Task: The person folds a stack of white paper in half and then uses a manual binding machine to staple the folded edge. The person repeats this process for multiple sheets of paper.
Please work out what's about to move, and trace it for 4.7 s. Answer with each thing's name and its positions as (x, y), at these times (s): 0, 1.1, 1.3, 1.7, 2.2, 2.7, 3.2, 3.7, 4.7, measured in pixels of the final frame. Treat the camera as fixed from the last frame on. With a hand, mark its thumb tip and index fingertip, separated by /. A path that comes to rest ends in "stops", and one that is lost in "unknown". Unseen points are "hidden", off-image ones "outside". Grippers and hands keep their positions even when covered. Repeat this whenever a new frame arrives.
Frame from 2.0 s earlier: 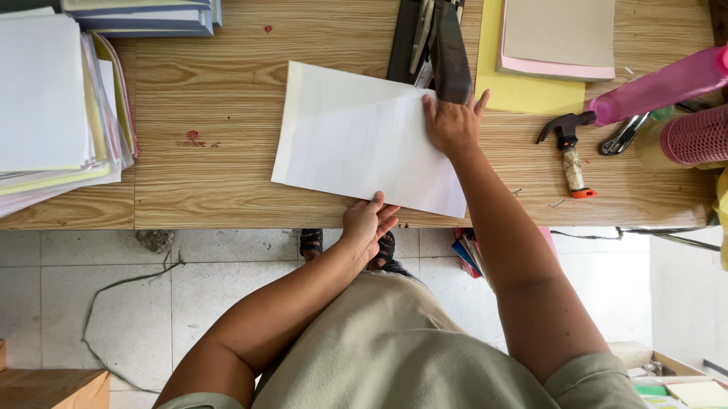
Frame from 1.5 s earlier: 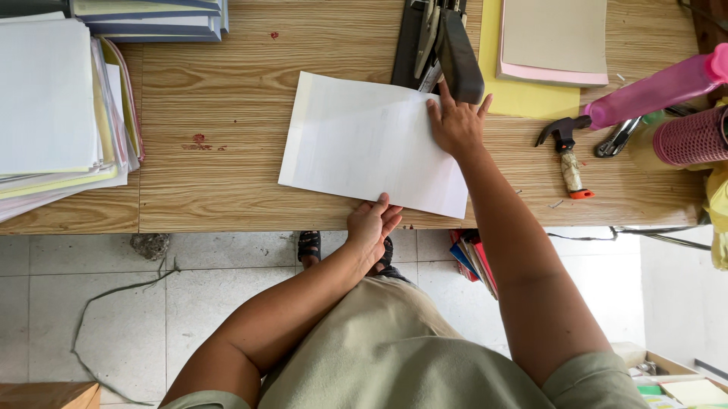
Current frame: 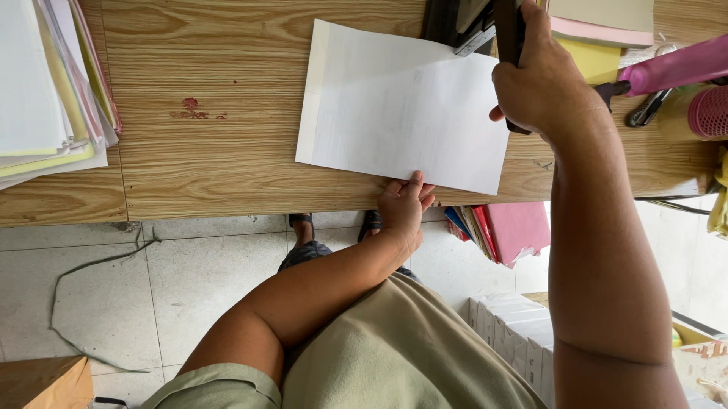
black heavy-duty lever stapler: (472, 18) (468, 15) (470, 13) (470, 12) (472, 15) (471, 3) outside outside outside
left hand: (417, 172)/(421, 179) (416, 174)/(420, 183) (417, 175)/(422, 182) (418, 174)/(423, 183) (419, 173)/(423, 182) (417, 172)/(421, 182) (419, 170)/(417, 178) (417, 170)/(414, 175) (379, 151)/(363, 153)
right hand: (520, 72)/(514, 15) (512, 75)/(522, 10) (512, 74)/(524, 12) (512, 73)/(528, 11) (513, 72)/(527, 11) (502, 74)/(524, 5) (470, 84)/(504, 26) outside (480, 114)/(487, 113)

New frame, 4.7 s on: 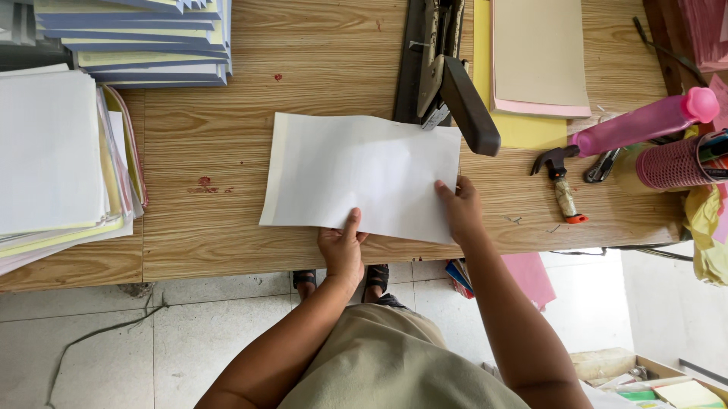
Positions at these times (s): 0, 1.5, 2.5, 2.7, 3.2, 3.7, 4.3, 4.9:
stack of white paper: (364, 177) (342, 172) stops
black heavy-duty lever stapler: (430, 73) (430, 73) (430, 73) (423, 94) (419, 101) (414, 102) stops
left hand: (357, 215)/(344, 217) (356, 210)/(345, 213) (374, 215)/(362, 231) (375, 215)/(365, 228) (373, 218)/(367, 230) (372, 219)/(361, 235) (371, 218)/(358, 237) (386, 230)/(382, 233)
right hand: (439, 181)/(446, 180) (418, 148)/(438, 123) (501, 64)/(497, 43) (454, 119)/(441, 102) (446, 133)/(447, 92) (439, 137)/(441, 99) (436, 139)/(444, 97) (436, 143)/(447, 100)

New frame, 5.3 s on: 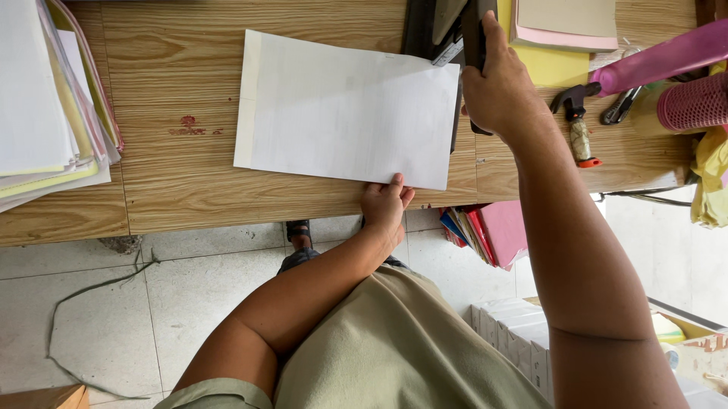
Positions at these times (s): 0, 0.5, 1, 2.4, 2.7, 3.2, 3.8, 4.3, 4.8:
stack of white paper: (347, 110) (347, 115) (320, 130) (320, 162) (310, 170) (298, 176) (317, 166) (290, 165) (277, 140)
black heavy-duty lever stapler: (446, 23) (450, 18) (449, 2) stops
left hand: (398, 174)/(400, 177) (395, 181)/(396, 185) (347, 200)/(347, 199) (350, 228)/(324, 232) (303, 217)/(298, 222) (288, 213)/(280, 222) (288, 186)/(280, 195) (268, 171)/(241, 173) (258, 159)/(257, 131)
right hand: (477, 69)/(491, 10) outside/(494, 12) (435, 119)/(430, 107) (413, 187)/(411, 168) (395, 211)/(386, 204) (372, 200)/(373, 191) (420, 165)/(399, 170) (363, 234)/(358, 252) (342, 103)/(337, 25)

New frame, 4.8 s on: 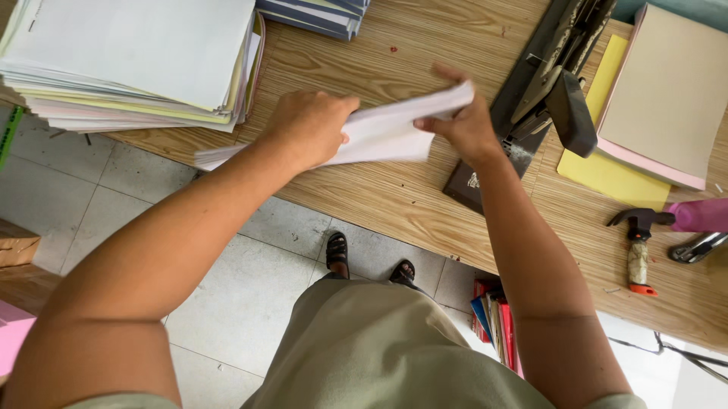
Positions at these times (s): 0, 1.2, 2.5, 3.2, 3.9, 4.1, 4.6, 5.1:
stack of white paper: (358, 134) (350, 131) (377, 142) (421, 115) (467, 195) (475, 194) (507, 196) (504, 188)
left hand: (340, 140)/(348, 121) (269, 139)/(258, 124) (359, 146)/(353, 128) (375, 121)/(359, 140) (425, 210)/(423, 216) (422, 210)/(417, 217) (467, 219)/(459, 227) (465, 216)/(460, 222)
right hand: (417, 126)/(434, 72) (423, 128)/(431, 114) (426, 137)/(435, 121) (494, 195)/(463, 182) (545, 207)/(548, 201) (557, 201)/(559, 196) (587, 197)/(612, 195) (648, 72)/(663, 47)

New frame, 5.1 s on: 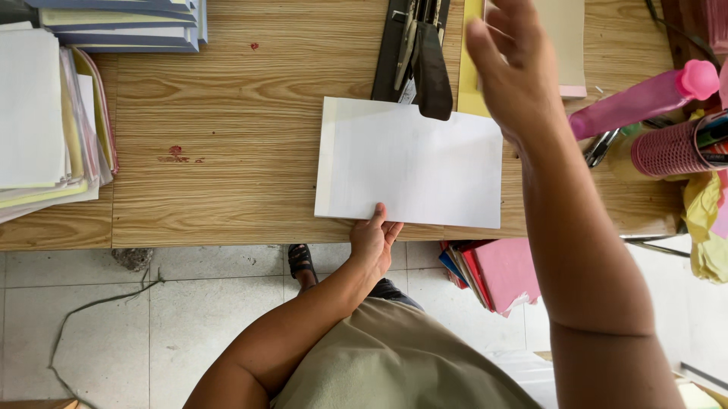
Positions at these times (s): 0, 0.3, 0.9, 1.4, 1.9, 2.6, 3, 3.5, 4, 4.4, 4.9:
stack of white paper: (409, 162) (401, 162) (393, 162) (390, 163) (385, 162) (388, 162) (397, 162) stops
left hand: (382, 203)/(381, 209) (378, 203)/(379, 209) (375, 204)/(378, 213) (374, 204)/(379, 216) (370, 203)/(372, 219) (372, 204)/(375, 217) (378, 209)/(382, 216) (377, 206)/(383, 216) (372, 206)/(375, 213) (366, 199)/(365, 205) (385, 192)/(375, 197)
right hand: (475, 21)/outside (409, 89)/(410, 50) (393, 130)/(404, 80) (396, 121)/(406, 83) (389, 126)/(398, 86) (390, 128)/(400, 97) (386, 125)/(403, 74) (377, 114)/(400, 77) (382, 129)/(404, 93) (479, 63)/(482, 66) (481, 174)/(499, 177)

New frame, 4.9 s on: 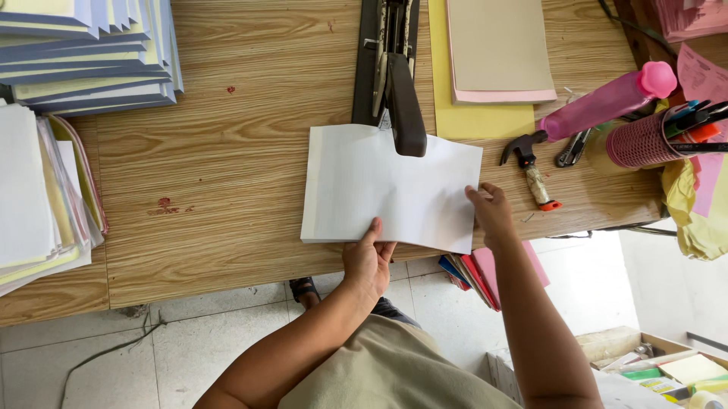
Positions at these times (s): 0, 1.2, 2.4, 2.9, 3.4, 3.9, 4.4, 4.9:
stack of white paper: (391, 187) (361, 201) (310, 182) stops
black heavy-duty lever stapler: (387, 70) (387, 70) (387, 70) (387, 70) (387, 70) (387, 70) (387, 70) (364, 96)
left hand: (378, 219)/(369, 223) (331, 228)/(324, 229) (323, 215)/(311, 218) (346, 216)/(342, 221) (349, 214)/(346, 217) (354, 219)/(351, 222) (354, 218)/(347, 225) (352, 230)/(354, 226)
right hand: (469, 187)/(486, 186) (435, 188)/(452, 190) (388, 153)/(398, 129) (397, 151)/(412, 131) (436, 84)/(442, 67) (398, 133)/(398, 116) (397, 135)/(397, 121) (379, 122)/(383, 101)

